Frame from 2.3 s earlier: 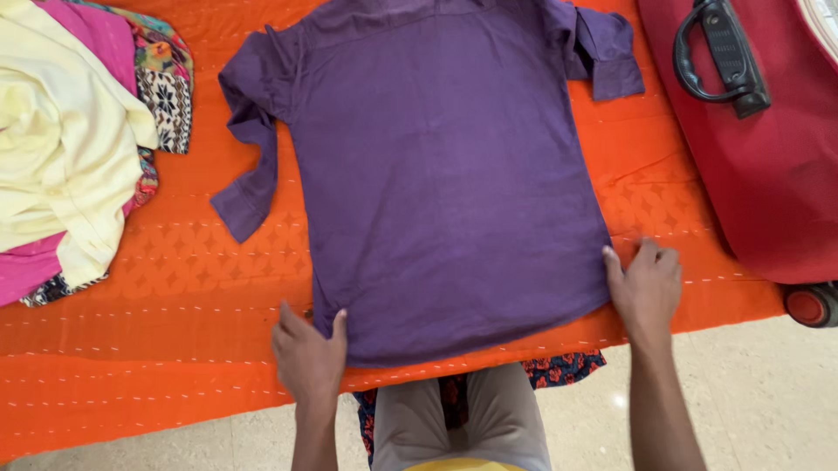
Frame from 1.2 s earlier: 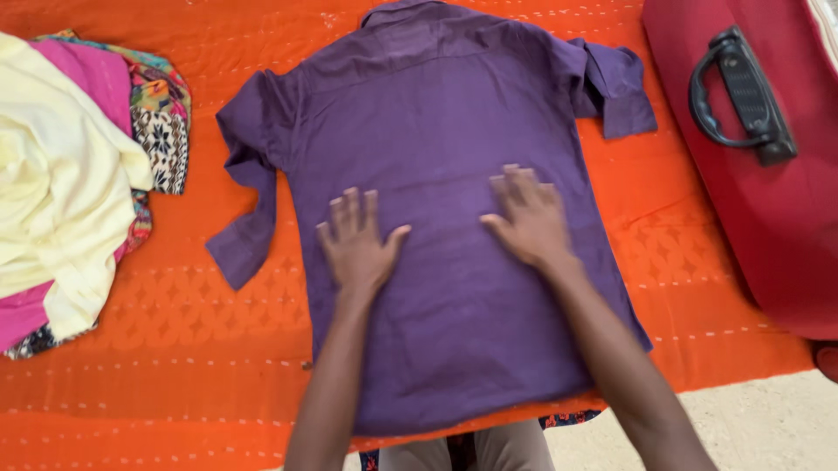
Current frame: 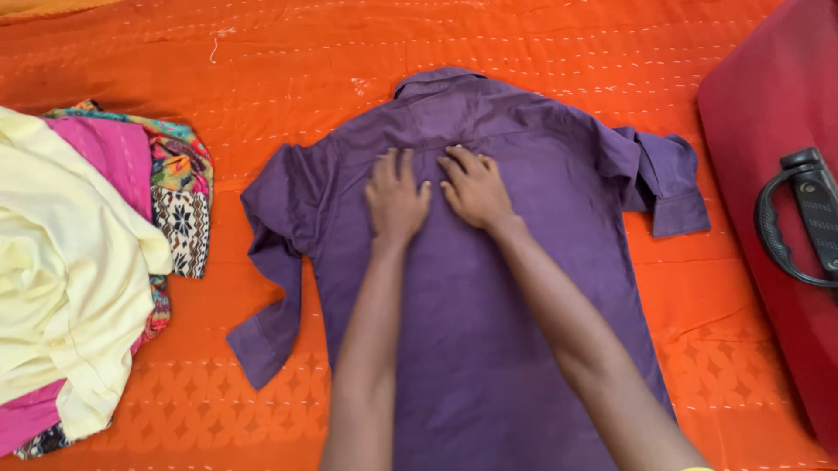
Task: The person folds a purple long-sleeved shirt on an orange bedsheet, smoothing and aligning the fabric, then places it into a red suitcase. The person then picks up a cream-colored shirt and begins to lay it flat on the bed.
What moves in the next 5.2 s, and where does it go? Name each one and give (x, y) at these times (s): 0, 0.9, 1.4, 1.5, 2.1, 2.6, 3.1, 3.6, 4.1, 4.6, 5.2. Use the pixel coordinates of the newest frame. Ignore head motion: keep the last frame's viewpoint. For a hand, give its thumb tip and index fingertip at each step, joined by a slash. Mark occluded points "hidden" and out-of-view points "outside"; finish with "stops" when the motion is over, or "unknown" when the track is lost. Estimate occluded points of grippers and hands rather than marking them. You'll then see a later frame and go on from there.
purple long-sleeved shirt: (474, 281) (474, 281) (474, 281) (474, 281) (482, 290) (491, 285) stops
left hand: (426, 184)/(406, 151) (372, 197)/(356, 166) (299, 235)/(289, 217) (258, 253)/(220, 248) (162, 266)/(149, 257) (361, 230)/(326, 202) (358, 233)/(317, 203) (322, 231)/(312, 208) (375, 402)/(348, 398) outside/(344, 457) (419, 403)/(388, 369)
right hand: (443, 186)/(443, 157) (463, 161)/(476, 122) (366, 219)/(361, 185) (368, 220)/(363, 187) (369, 224)/(364, 190) (371, 221)/(366, 183) (364, 168)/(369, 132) (354, 311)/(342, 271) (352, 347)/(335, 312) (352, 404)/(332, 371) (549, 326)/(565, 289)

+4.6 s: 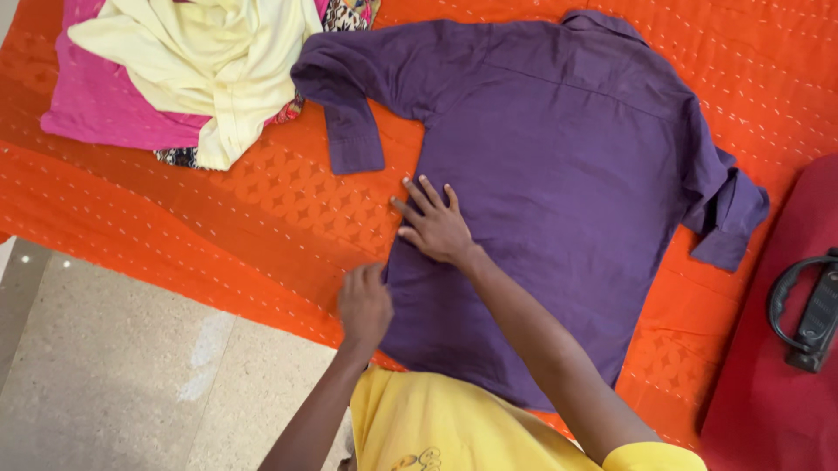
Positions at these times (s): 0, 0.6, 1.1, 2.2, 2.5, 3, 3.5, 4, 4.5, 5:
left hand: (387, 285)/(381, 262) (450, 259)/(442, 220) (465, 329)/(466, 285) (483, 205)/(478, 168) (479, 205)/(472, 168) (516, 198)/(520, 157) (517, 178)/(507, 137) (521, 172)/(511, 132) (588, 97)/(591, 60) (604, 48)/(602, 30)
right hand: (402, 230)/(398, 197) (583, 257)/(615, 236) (586, 348)/(618, 330) (508, 226)/(525, 197) (505, 225)/(527, 196) (568, 204)/(597, 176) (630, 187)/(671, 168) (591, 92)/(624, 62) (597, 75)/(629, 48) (612, 72)/(630, 48)

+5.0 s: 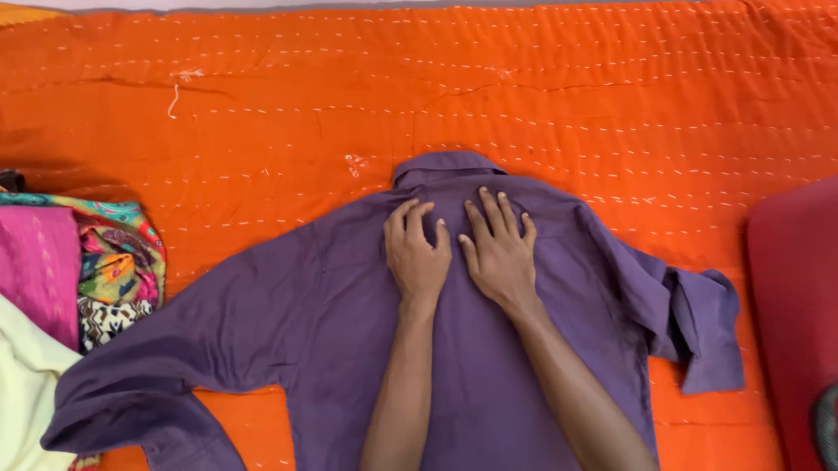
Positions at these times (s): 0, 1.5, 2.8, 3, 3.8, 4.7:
left hand: (440, 224)/(428, 206) (411, 184)/(388, 175) (408, 184)/(386, 169) (410, 185)/(390, 171) (419, 184)/(398, 172) (440, 320)/(403, 286)
right hand: (464, 240)/(470, 206) (486, 183)/(505, 163) (498, 169)/(519, 146) (448, 198)/(448, 180) (484, 216)/(508, 177) (474, 332)/(489, 290)

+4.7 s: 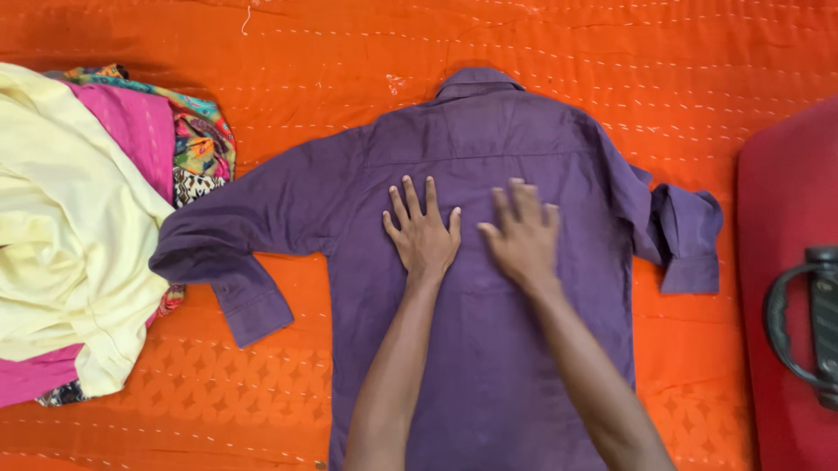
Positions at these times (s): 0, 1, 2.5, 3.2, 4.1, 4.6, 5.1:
purple long-sleeved shirt: (481, 281) (481, 281) (486, 281) (473, 389) (474, 304) (480, 287) (489, 275)
left hand: (456, 211)/(425, 177) (382, 377)/(355, 343) (254, 325)/(243, 328) outside (358, 293)/(313, 262) (348, 244)/(353, 213) (352, 245)/(353, 215)
right hand: (484, 226)/(501, 190) (550, 353)/(573, 320) (406, 370)/(404, 337) (405, 328)/(402, 302) (621, 217)/(629, 201) (635, 225)/(651, 222) (344, 217)/(344, 172)

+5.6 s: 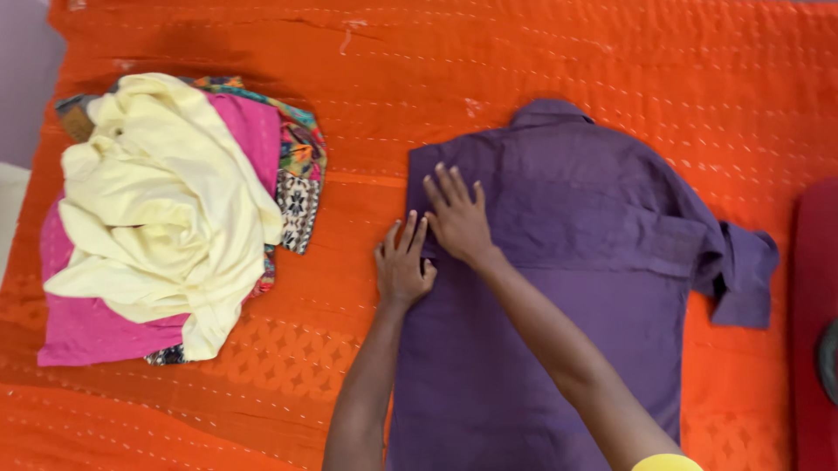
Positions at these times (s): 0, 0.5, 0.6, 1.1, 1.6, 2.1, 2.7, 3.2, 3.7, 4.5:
purple long-sleeved shirt: (547, 294) (547, 294) (547, 294) (547, 294) (547, 294) (547, 294) (547, 294) (547, 294) (535, 307) (565, 311)
left hand: (427, 265)/(422, 221) (431, 248)/(426, 223) (436, 243)/(424, 226) (477, 218)/(463, 178) (476, 218)/(462, 178) (471, 215)/(460, 176) (470, 216)/(457, 178) (437, 245)/(406, 223) (412, 346)/(390, 337) (476, 380)/(466, 374)
right hand: (428, 216)/(431, 179) (510, 212)/(527, 179) (508, 212)/(523, 179) (491, 221)/(494, 187) (616, 230)/(645, 201) (489, 227)/(505, 194) (567, 244)/(587, 209) (527, 257)/(542, 225) (652, 239)/(672, 223) (779, 204)/(822, 183)

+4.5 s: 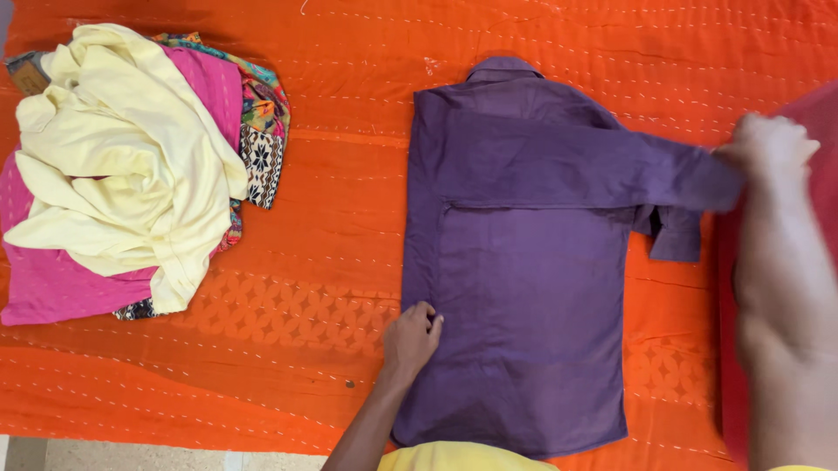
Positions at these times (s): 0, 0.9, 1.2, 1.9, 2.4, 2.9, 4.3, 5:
purple long-sleeved shirt: (521, 251) (520, 226) (520, 226) (505, 253) (510, 256) (512, 250) (527, 252) (527, 252)
left hand: (439, 318)/(431, 313) (449, 215)/(428, 179) (447, 220)/(424, 183) (414, 349)/(400, 344) (437, 453)/(435, 431) (413, 429)/(401, 420) (448, 368)/(422, 329) (454, 270)/(427, 234)
right hand: (709, 147)/(744, 126) (413, 129)/(419, 92) (411, 154)/(412, 122) (449, 278)/(455, 251) (454, 286)/(457, 257) (550, 348)/(569, 332) (403, 253)/(403, 209) (408, 192)/(414, 150)

